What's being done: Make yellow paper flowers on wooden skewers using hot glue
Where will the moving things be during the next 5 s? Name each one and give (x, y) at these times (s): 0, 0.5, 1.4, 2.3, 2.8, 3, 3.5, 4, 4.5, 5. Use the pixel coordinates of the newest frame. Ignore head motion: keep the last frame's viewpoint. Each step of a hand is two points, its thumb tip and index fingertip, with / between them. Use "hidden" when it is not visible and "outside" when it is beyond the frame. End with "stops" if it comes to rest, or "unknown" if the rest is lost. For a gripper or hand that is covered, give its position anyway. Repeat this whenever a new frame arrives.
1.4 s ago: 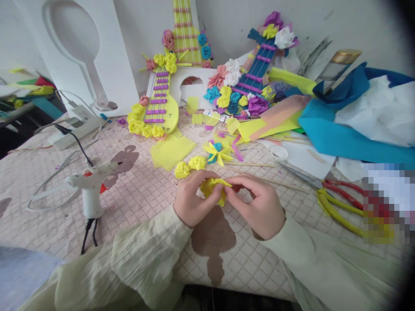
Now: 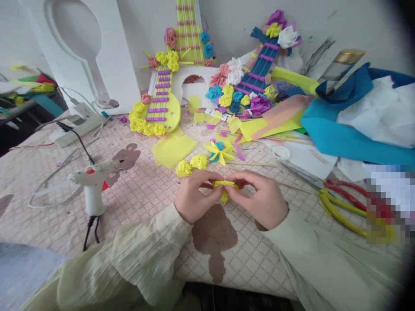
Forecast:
yellow paper rose: (224, 188) (226, 187) (226, 182) (220, 186) (225, 182) (224, 183) (221, 189) (226, 189) (227, 179) (226, 180)
left hand: (222, 187)/(226, 181) (226, 191)/(233, 178) (227, 189)/(232, 176) (227, 190)/(230, 182) (227, 186)/(229, 175) (228, 187)/(228, 177) (226, 187)/(226, 183) (226, 191)/(237, 179) (227, 183)/(226, 168) (225, 184)/(229, 174)
right hand: (229, 186)/(227, 183) (235, 181)/(236, 186) (232, 182)/(230, 173) (234, 183)/(230, 185) (233, 179)/(232, 182) (231, 183)/(226, 171) (232, 185)/(232, 185) (234, 183)/(239, 187) (236, 175)/(230, 171) (231, 180)/(229, 176)

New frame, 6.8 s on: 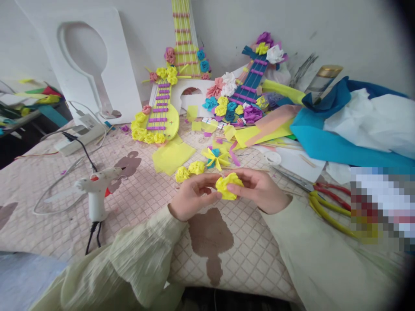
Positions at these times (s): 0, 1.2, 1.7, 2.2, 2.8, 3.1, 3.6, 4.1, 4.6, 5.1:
yellow paper rose: (228, 186) (225, 194) (223, 195) (225, 182) (222, 186) (222, 181) (224, 187) (226, 187) (224, 189) (227, 202)
left hand: (223, 196)/(223, 179) (221, 193)/(219, 188) (219, 191)/(218, 187) (222, 184)/(216, 181) (218, 186)/(213, 184) (217, 179)/(216, 173) (217, 186)/(218, 171) (224, 188)/(220, 192) (213, 191)/(215, 185) (217, 201)/(217, 188)
right hand: (227, 188)/(225, 175) (223, 193)/(222, 186) (221, 194)/(222, 187) (224, 185)/(231, 180) (220, 192)/(225, 184) (226, 184)/(226, 176) (226, 182)/(220, 177) (226, 188)/(221, 175) (230, 188)/(228, 174) (237, 196)/(233, 199)

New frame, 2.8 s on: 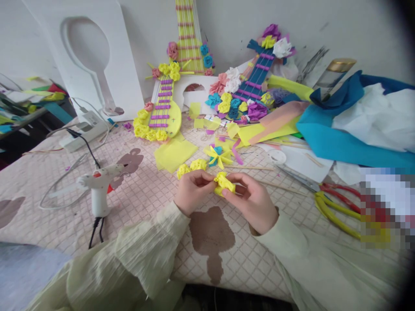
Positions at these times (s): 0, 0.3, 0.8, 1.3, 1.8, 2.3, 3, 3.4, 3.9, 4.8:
yellow paper rose: (224, 184) (224, 179) (226, 186) (228, 185) (225, 185) (229, 197) (229, 199) (218, 192) (184, 156) hidden
left hand: (220, 184)/(215, 183) (219, 178)/(218, 172) (219, 184)/(221, 169) (226, 187)/(222, 190) (215, 190)/(217, 184) (219, 199)/(219, 187) (220, 206)/(218, 185) (213, 197)/(213, 194) (190, 156)/(186, 155) (217, 156)/(210, 159)
right hand: (222, 191)/(227, 182) (228, 182)/(229, 174) (229, 181)/(222, 176) (228, 186)/(223, 173) (232, 187)/(230, 172) (240, 195)/(235, 198) (239, 200)/(235, 205) (231, 192)/(215, 173) (237, 184)/(225, 173) (276, 152)/(271, 163)

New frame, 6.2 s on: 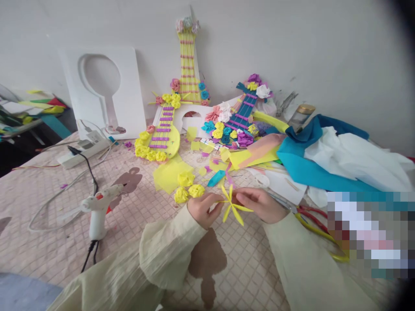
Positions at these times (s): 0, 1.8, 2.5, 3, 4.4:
yellow paper rose: (196, 191) (196, 191) (203, 202) (190, 184) (192, 188)
star-shaped folded yellow paper: (231, 205) (257, 178) (230, 211) (230, 211) (224, 202)
thin wooden skewer: (240, 193) (240, 193) (233, 191) (229, 191) (238, 200)
left hand: (221, 203)/(223, 201) (230, 268)/(221, 277) (204, 213)/(209, 193) (201, 186)/(197, 176) (217, 204)/(226, 195)
right hand: (236, 197)/(229, 196) (259, 174)/(259, 176) (236, 198)/(234, 185) (231, 206)/(226, 194) (227, 210)/(226, 200)

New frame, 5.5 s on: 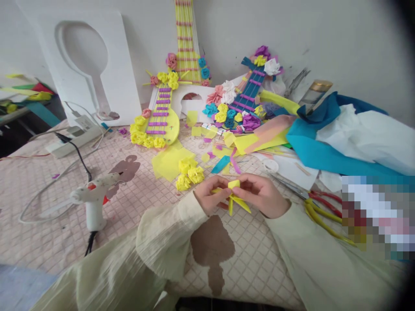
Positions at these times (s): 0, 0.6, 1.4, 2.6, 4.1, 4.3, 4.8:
star-shaped folded yellow paper: (231, 197) (232, 198) (229, 186) (230, 192) (230, 192) (230, 192) (227, 188)
left hand: (236, 192)/(231, 189) (233, 202)/(230, 193) (226, 183)/(223, 182) (232, 190)/(235, 186) (232, 189)/(232, 179) (231, 188)/(230, 179) (228, 187)/(228, 179)
right hand: (234, 191)/(233, 189) (232, 194)/(233, 193) (241, 184)/(238, 185) (237, 186)/(234, 191) (239, 184)/(238, 187) (238, 185)/(238, 187) (237, 188)/(235, 188)

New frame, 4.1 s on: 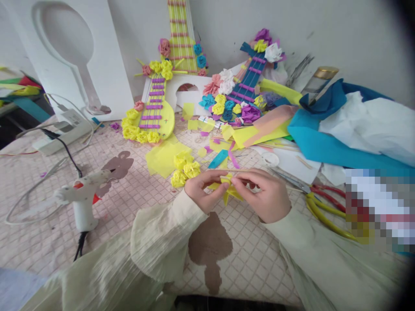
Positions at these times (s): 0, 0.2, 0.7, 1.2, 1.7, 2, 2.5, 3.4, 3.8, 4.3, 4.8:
star-shaped folded yellow paper: (227, 187) (227, 187) (224, 183) (225, 183) (224, 184) (222, 190) (222, 189) (224, 187) (226, 185) (223, 190) (221, 195)
white hot glue gun: (83, 193) (83, 193) (83, 193) (83, 193) (83, 193) (83, 193) (83, 193) (83, 193) (83, 193) (83, 193) (61, 217)
left hand: (229, 184)/(229, 175) (228, 184)/(227, 174) (225, 182)/(225, 174) (226, 182)/(223, 173) (224, 181)/(223, 172) (223, 181)/(224, 182) (220, 174)/(223, 176) (223, 181)/(224, 180) (217, 181)/(218, 166) (64, 229)/(32, 234) (89, 228)/(91, 224)
right hand: (237, 179)/(235, 183) (236, 180)/(235, 183) (234, 183)/(233, 184) (235, 181)/(234, 183) (234, 183)/(233, 185) (230, 187)/(227, 188) (234, 186)/(228, 188) (235, 183)/(229, 185) (235, 180)/(230, 183) (234, 183)/(232, 185) (231, 187)/(227, 189)

